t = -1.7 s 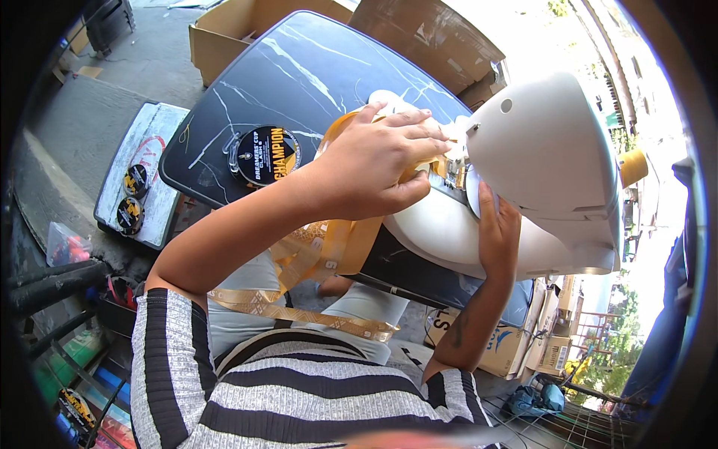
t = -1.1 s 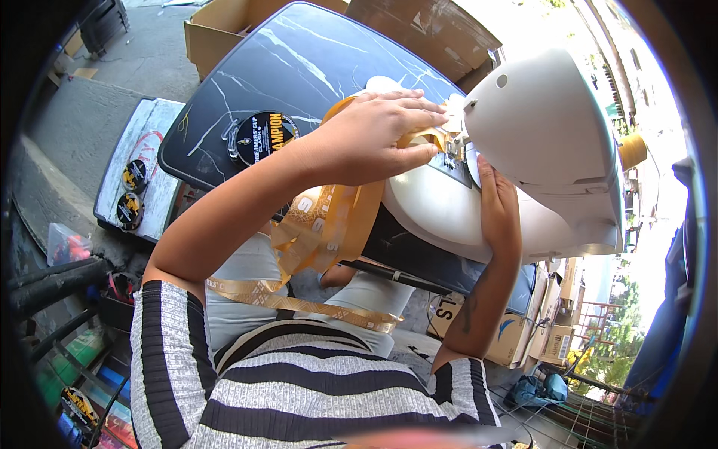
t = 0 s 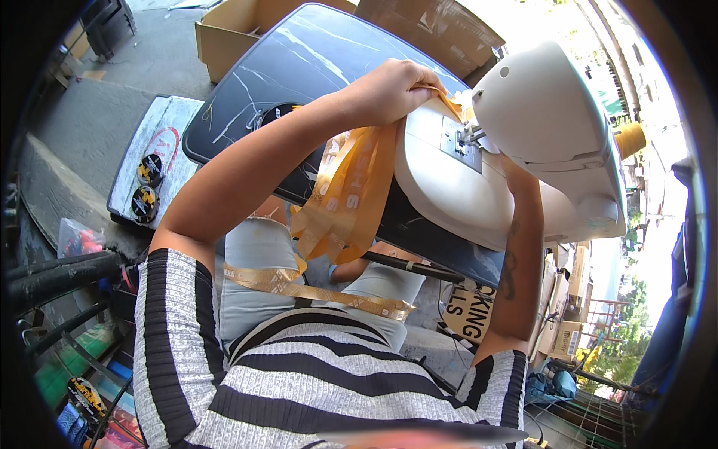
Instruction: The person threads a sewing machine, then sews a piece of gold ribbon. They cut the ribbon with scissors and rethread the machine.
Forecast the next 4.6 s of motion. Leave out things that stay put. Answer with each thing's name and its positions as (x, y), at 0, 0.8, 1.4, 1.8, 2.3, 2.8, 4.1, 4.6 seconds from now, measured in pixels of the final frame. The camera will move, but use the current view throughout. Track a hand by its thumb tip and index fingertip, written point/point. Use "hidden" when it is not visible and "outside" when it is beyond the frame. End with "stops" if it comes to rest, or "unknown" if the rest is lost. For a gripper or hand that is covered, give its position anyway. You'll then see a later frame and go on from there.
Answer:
bunch of gold ribbons with medals: (359, 163) (363, 144) (368, 143) (368, 141) (372, 132) (372, 137) (348, 165) (348, 165)
round white medal disc: (477, 114) (474, 71) (465, 87) (470, 82) (468, 68) (480, 96) (498, 248) (519, 278)
left hand: (432, 92)/(441, 90) (439, 79)/(422, 63) (419, 112)/(445, 73) (399, 105)/(414, 80) (444, 88)/(440, 73) (442, 86)/(440, 70) (451, 118)/(432, 47) (427, 217)/(413, 86)
right hand: (491, 121)/(483, 109) (491, 79)/(466, 58) (517, 97)/(493, 69) (507, 88)/(486, 67) (484, 74)/(466, 64) (509, 104)/(506, 84) (512, 250)/(522, 234) (530, 288)/(538, 273)

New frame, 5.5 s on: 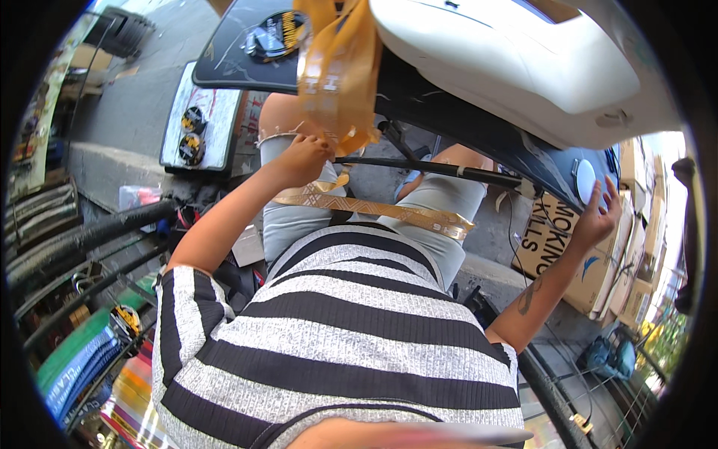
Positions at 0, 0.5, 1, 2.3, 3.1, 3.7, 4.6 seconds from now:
gold ribbon strip: hidden hidden hidden (363, 151) (384, 212) (374, 218) (359, 201)
left hand: (320, 163)/(330, 162) (384, 136)/(392, 137) (382, 114)/(388, 114) (360, 161)/(366, 164) (266, 208)/(287, 189) (221, 216)/(218, 214) outside
right hand: (599, 181)/(606, 177) (414, 226)/(408, 208) (444, 234)/(438, 214) (416, 220)/(413, 206) (515, 239)/(513, 234) (485, 243)/(486, 238) (610, 161)/(610, 155)

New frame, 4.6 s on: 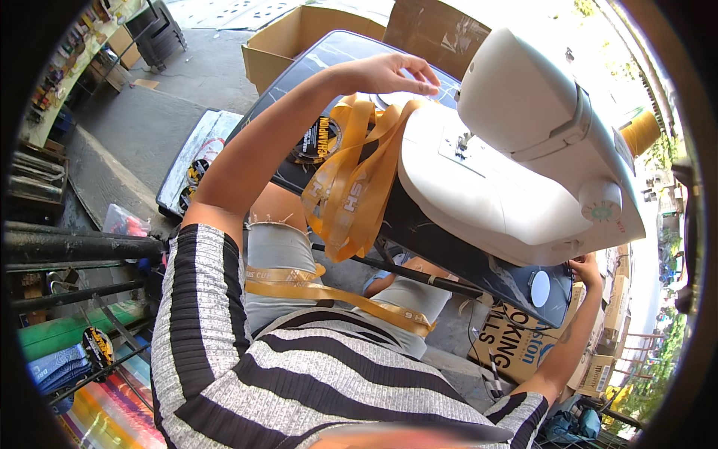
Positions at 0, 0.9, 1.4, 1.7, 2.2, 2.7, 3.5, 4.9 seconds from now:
bunch of gold ribbons with medals: (361, 163) (371, 174) (372, 179) (374, 165) (373, 167) (375, 170) (377, 166) (359, 150)
red and blue thread snips: (570, 267) (506, 220) (492, 148) (481, 114) (473, 103) (466, 105) (462, 103) hidden
left hand: (434, 93)/(434, 89) (446, 108)/(451, 109) (455, 103)/(459, 102) (439, 87)/(450, 89) (439, 83)/(449, 90) (442, 86)/(452, 88) (442, 85)/(451, 88) (412, 80)/(397, 86)
right hand: (568, 262)/(568, 257) (500, 225)/(508, 209) (515, 155)/(522, 155) (491, 128)/(490, 117) (472, 115)/(469, 98) (477, 114)/(470, 101) (477, 110)/(476, 102) (494, 138)/(501, 130)

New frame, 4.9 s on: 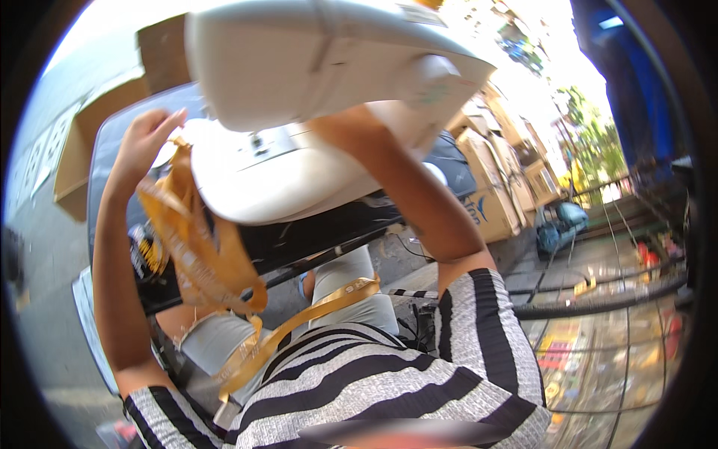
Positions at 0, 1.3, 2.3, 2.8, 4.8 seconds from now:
bunch of gold ribbons with medals: (191, 219) (204, 272) (208, 280) (205, 291) (202, 291)
red and blue thread snips: hidden (256, 295) (229, 285) (205, 258) (192, 248)
champion medal with gold ribbon: hidden (213, 248) (211, 254) (211, 266) (212, 269)
left hand: (182, 115)/(175, 130) (184, 280)/(175, 262) (188, 292)/(186, 278) (182, 272)/(182, 268) (175, 261)/(186, 264)
right hand: (295, 98)/(297, 84) (268, 319)/(252, 299) (253, 279)/(220, 271) (234, 238)/(187, 255) (213, 232)/(186, 238)

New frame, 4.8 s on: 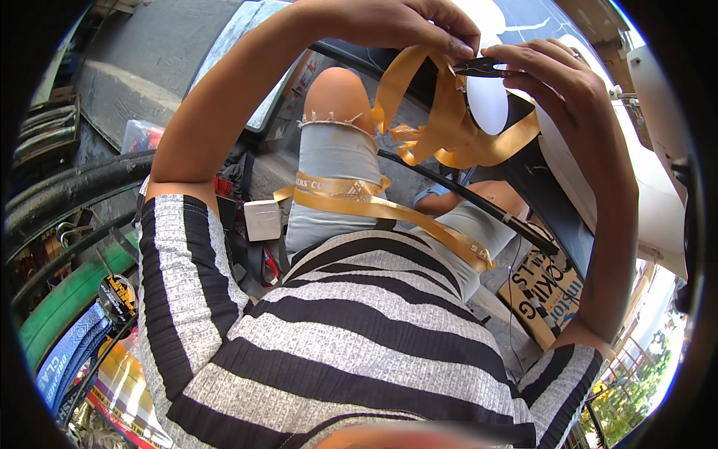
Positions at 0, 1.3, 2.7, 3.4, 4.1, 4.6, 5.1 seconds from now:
red and blue thread snips: (485, 68) (467, 60) (472, 49) (513, 113) outside outside (519, 133)
champion medal with gold ribbon: (487, 101) (485, 99) (486, 98) (479, 96) (331, 2) stops
left hand: (473, 55)/(464, 68) (419, 85)/(434, 82) (410, 80)/(429, 75) (398, 92)/(411, 74) (265, 125)/(280, 136) (284, 125)/(301, 102) (419, 78)/(429, 58)
right hand: (518, 85)/(493, 57) (495, 80)/(461, 39) (494, 71)/(478, 30) (507, 118)/(517, 99) outside outside (538, 136)/(492, 103)

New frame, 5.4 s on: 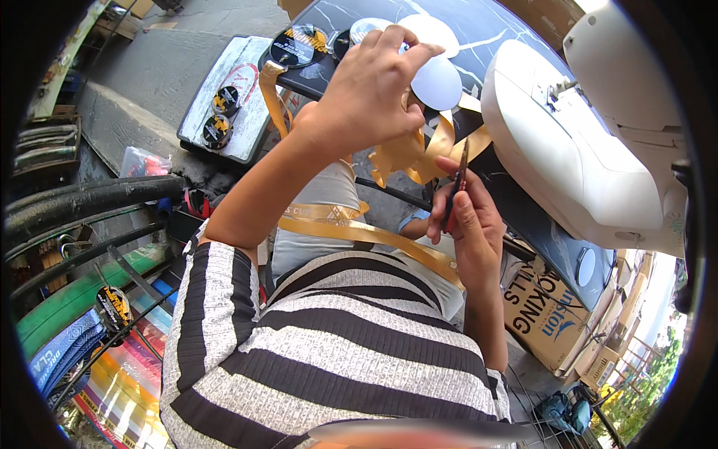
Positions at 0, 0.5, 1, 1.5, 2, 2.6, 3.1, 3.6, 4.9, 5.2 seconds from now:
bunch of gold ribbons with medals: (421, 123) (396, 104) (401, 93) (398, 90) (403, 91) (403, 90) (409, 92) (409, 92) (406, 102) (408, 102)
red and blue thread snips: (458, 189) (443, 163) (410, 116) (407, 108) (407, 106) (407, 107) (406, 109) (432, 136) (425, 101) (425, 103)
champion medal with gold ribbon: (436, 83) (405, 24) (388, 19) (386, 19) (385, 19) (381, 22) (376, 19) (296, 36) (305, 38) (305, 38)
left hand: (424, 84)/(435, 51) (379, 48)/(377, 28) (381, 61)/(387, 26) (375, 68)/(386, 27) (376, 69)/(385, 26) (371, 71)/(379, 30) (364, 66)/(372, 24) (280, 64)/(281, 25) (382, 80)/(391, 73) (382, 81)/(391, 74)
right hand: (462, 193)/(440, 161) (465, 156)/(417, 139) (432, 103)/(377, 103) (424, 94)/(374, 100) (419, 92)/(380, 95) (419, 92)/(381, 95) (420, 95)/(375, 101) (453, 130)/(401, 132) (436, 91)/(406, 100) (434, 91)/(403, 98)

